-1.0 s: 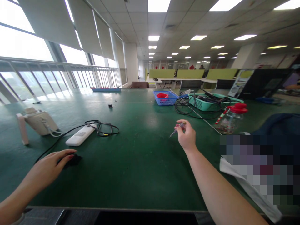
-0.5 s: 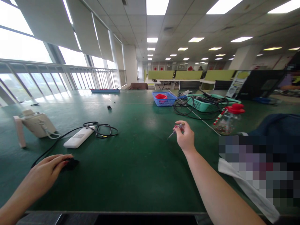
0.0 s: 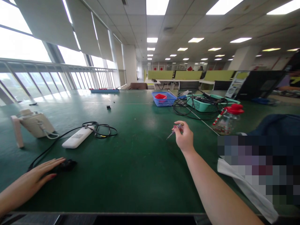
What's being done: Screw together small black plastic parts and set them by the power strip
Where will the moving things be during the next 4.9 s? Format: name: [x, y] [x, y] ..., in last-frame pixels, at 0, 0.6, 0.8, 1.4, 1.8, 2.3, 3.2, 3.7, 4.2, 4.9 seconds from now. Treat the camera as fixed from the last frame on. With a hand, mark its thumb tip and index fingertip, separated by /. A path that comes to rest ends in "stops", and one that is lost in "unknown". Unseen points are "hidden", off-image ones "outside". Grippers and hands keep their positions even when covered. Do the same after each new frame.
small silver screwdriver: [174, 131] [174, 130] [175, 130] [169, 130] [166, 133] [160, 137] [152, 146] [160, 137] [162, 133] [168, 133]
black plastic housing: [67, 165] [70, 163] [71, 165] [140, 144] [153, 142] [152, 141] [150, 140] [152, 141] stops
left hand: [54, 171]/[64, 158] [65, 164]/[76, 154] [67, 168]/[76, 158] [141, 148]/[143, 140] [155, 146]/[156, 134] [156, 146]/[154, 138] [153, 145]/[154, 139] [155, 145]/[154, 138] [155, 146]/[153, 135] [152, 145]/[155, 136]
right hand: [175, 126]/[175, 124] [175, 126]/[175, 123] [175, 126]/[175, 124] [170, 127]/[172, 126] [165, 131]/[167, 129] [158, 138]/[158, 137] [154, 147]/[149, 148] [159, 137]/[158, 136] [162, 134]/[163, 132] [167, 130]/[169, 130]

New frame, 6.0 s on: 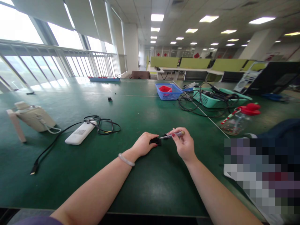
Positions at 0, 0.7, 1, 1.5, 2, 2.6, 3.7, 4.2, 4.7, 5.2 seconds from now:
small silver screwdriver: [171, 135] [172, 138] [171, 138] [181, 132] [177, 134] [184, 133] [183, 134] [181, 134] stops
black plastic housing: [156, 142] [156, 142] [156, 141] [155, 141] [155, 141] [164, 145] [72, 165] [73, 158] [71, 155] [70, 155]
left hand: [157, 145]/[159, 136] [156, 145]/[159, 135] [156, 143]/[160, 135] [146, 137]/[152, 131] [148, 138]/[152, 136] [168, 149]/[169, 142] [76, 166]/[81, 158] [77, 162]/[80, 163] [64, 151]/[71, 145] [62, 151]/[67, 147]
right hand: [172, 134]/[173, 133] [173, 134]/[175, 133] [173, 134]/[175, 133] [184, 128]/[186, 128] [180, 130]/[182, 130] [189, 129]/[191, 128] [189, 128]/[190, 128] [187, 128]/[189, 128] stops

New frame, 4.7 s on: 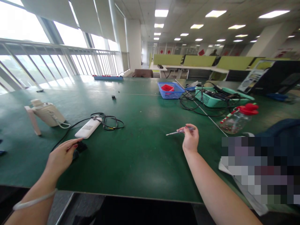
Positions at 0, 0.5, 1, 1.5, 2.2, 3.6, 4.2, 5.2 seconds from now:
black plastic housing: [81, 148] [80, 147] [80, 147] [80, 147] [80, 147] [80, 149] [82, 149] [134, 143]
thin black plastic frame: [75, 154] [75, 154] [75, 154] [74, 155] [72, 157] [69, 157] [81, 143] hidden
left hand: [76, 143]/[80, 138] [74, 144]/[77, 140] [76, 143]/[79, 140] [76, 144]/[80, 140] [75, 144]/[79, 138] [77, 154]/[75, 141] [77, 145]/[81, 138] [134, 147]/[138, 138]
right hand: [186, 126]/[187, 125] [184, 126]/[186, 125] [183, 126]/[185, 125] [182, 126]/[184, 125] [182, 126]/[183, 124] [181, 126]/[183, 125] stops

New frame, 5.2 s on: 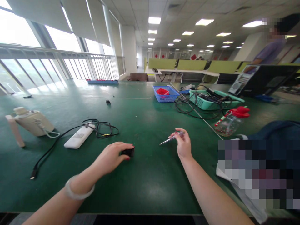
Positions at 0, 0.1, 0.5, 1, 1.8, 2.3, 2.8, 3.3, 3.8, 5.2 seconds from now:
small silver screwdriver: [172, 138] [172, 138] [169, 137] [162, 140] [160, 143] [159, 144] [158, 147] [158, 147] [158, 147] [163, 136]
black plastic housing: [128, 152] [141, 146] [151, 140] stops
left hand: [129, 156]/[133, 146] [142, 150]/[146, 141] [153, 144]/[155, 135] [153, 143]/[154, 136] [152, 142]/[154, 135] [152, 142]/[154, 135] [151, 142]/[154, 135] [151, 142]/[154, 135] [152, 142]/[154, 134] [151, 145]/[154, 132]
right hand: [175, 132]/[177, 130] [175, 132]/[176, 129] [171, 133]/[172, 130] [161, 141]/[159, 139] [158, 146]/[155, 143] [158, 146]/[154, 144] [155, 148]/[153, 146] [155, 148]/[152, 147] [155, 148]/[153, 147] [162, 136]/[164, 135]

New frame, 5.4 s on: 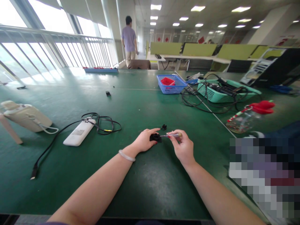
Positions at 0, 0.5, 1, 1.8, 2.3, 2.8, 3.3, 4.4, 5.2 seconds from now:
small silver screwdriver: [171, 136] [171, 138] [166, 141] [178, 133] [179, 127] [181, 130] [181, 131] [178, 133] [175, 134]
black plastic housing: [156, 137] [155, 138] [155, 137] [156, 139] [156, 138] [158, 139] [156, 146] hidden [75, 162]
thin black plastic frame: hidden hidden hidden [155, 132] [152, 133] hidden hidden hidden [74, 153]
left hand: [156, 143]/[160, 129] [155, 142]/[160, 128] [155, 142]/[160, 129] [154, 135]/[160, 127] [149, 133]/[155, 128] [165, 144]/[161, 130] [158, 150]/[161, 144] [131, 165]/[137, 158] [63, 150]/[71, 143]
right hand: [170, 135]/[172, 133] [171, 137]/[171, 133] [163, 143]/[163, 140] [180, 133]/[183, 131] [180, 126]/[181, 126] [186, 126]/[188, 127] [188, 127]/[189, 127] [183, 128]/[184, 128] [181, 130]/[182, 129]

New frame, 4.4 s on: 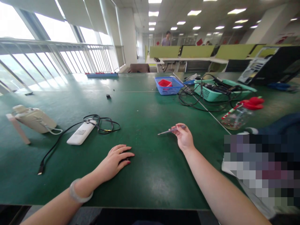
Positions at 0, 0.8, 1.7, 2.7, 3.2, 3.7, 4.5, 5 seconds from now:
left hand: [129, 160]/[134, 155] [67, 146]/[74, 141] [77, 156]/[77, 152] [69, 160]/[76, 152] [73, 160]/[78, 152] [67, 160]/[71, 150] [73, 164]/[78, 152] [79, 164]/[86, 155]

